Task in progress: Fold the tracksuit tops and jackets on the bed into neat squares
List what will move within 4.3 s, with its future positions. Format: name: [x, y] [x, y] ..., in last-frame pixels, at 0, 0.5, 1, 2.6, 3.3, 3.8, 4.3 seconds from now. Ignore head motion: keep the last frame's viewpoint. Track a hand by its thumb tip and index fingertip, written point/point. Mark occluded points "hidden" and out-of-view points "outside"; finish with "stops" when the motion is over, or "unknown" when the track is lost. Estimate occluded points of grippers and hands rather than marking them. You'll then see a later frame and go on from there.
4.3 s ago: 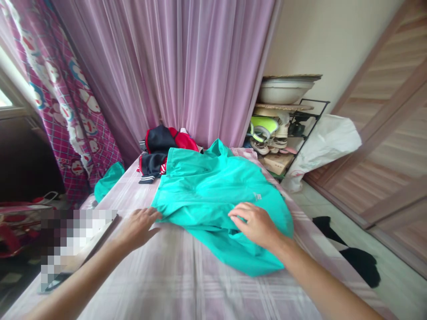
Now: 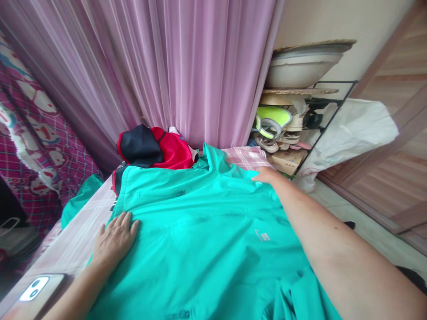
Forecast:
turquoise jacket: [204, 231] [199, 229] [192, 221] [187, 227] [186, 239] [189, 225] hidden
left hand: [136, 223]/[131, 214] [143, 182]/[146, 169] unknown
right hand: [252, 175]/[255, 172] [217, 170]/[212, 163] [205, 167]/[206, 152] [292, 215]/[294, 218] [345, 295]/[313, 251] [319, 195]/[304, 192] unknown

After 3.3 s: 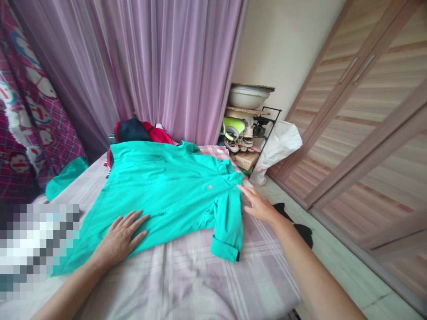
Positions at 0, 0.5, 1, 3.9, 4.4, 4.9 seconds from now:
turquoise jacket: [167, 191] [169, 186] hidden [175, 191] [172, 184] [175, 185]
left hand: [145, 233]/[149, 217] [146, 232]/[149, 217] [143, 240]/[144, 233] unknown
right hand: [245, 206]/[235, 190] [236, 160]/[234, 162] unknown

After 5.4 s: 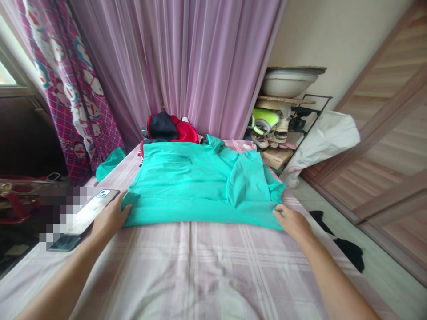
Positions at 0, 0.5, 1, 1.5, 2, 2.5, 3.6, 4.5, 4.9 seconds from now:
left hand: [129, 205]/[125, 192] [213, 172]/[211, 171] [242, 163]/[238, 163] [206, 166]/[202, 164] [192, 190]/[188, 192] [170, 208]/[161, 210] [193, 223]/[195, 208] [173, 182]/[173, 181] [212, 156]/[208, 155]
right hand: [274, 212]/[273, 213] [271, 210]/[272, 214] [273, 210]/[272, 217] [280, 204]/[279, 196] [272, 203]/[271, 199] [274, 205]/[273, 200] [223, 206]/[229, 194] [258, 200]/[257, 200] [259, 202]/[256, 200]

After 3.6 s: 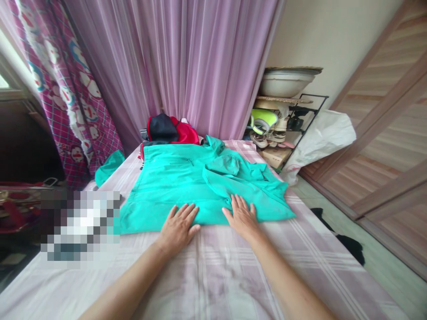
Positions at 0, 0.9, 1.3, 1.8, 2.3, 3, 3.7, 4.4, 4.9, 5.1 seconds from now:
left hand: [197, 225]/[199, 210] [176, 185]/[175, 183] [213, 156]/[209, 155] [204, 143]/[201, 145] [192, 150]/[193, 157] [200, 144]/[193, 139] [229, 203]/[226, 203] [238, 224]/[238, 211] [212, 233]/[215, 212] [183, 230]/[186, 211]
right hand: [226, 207]/[232, 195] [261, 200]/[259, 200] [261, 201]/[258, 199] [262, 200]/[259, 200] [261, 200]/[259, 197] [261, 200]/[259, 197] [270, 200]/[269, 201] [250, 201]/[247, 192] [267, 205]/[270, 199] [274, 206]/[273, 204]

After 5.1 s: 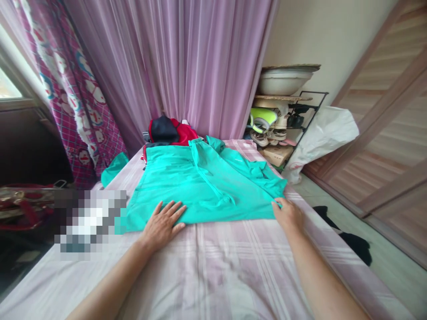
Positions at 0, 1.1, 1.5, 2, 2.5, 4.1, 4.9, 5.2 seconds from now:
turquoise jacket: [197, 185] [201, 184] [201, 186] [201, 185] [201, 185] [206, 188] [204, 190] [207, 181]
right hand: [274, 202]/[273, 200] [229, 203]/[229, 196] [232, 202]/[230, 199] [230, 203]/[229, 198] [230, 197]/[229, 188] [264, 189]/[261, 191] [270, 202]/[268, 202] [272, 203]/[267, 204]

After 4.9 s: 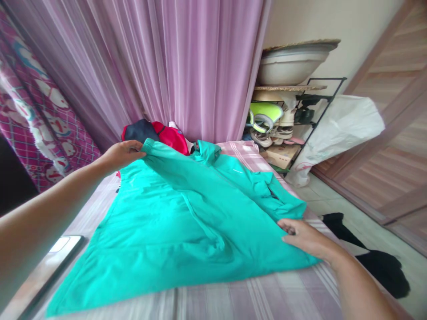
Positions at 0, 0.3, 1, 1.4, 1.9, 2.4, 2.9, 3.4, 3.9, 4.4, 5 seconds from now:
turquoise jacket: [193, 218] [189, 224] [189, 215] [173, 238] [171, 254] stops
right hand: [284, 237]/[280, 235] [286, 240]/[279, 239] [300, 243]/[288, 240] [297, 247]/[279, 238] [159, 243]/[166, 223] [241, 246]/[237, 226] [266, 245]/[259, 227] [267, 244]/[260, 227] [267, 244]/[260, 226] [266, 242]/[260, 226] [161, 242]/[167, 222]

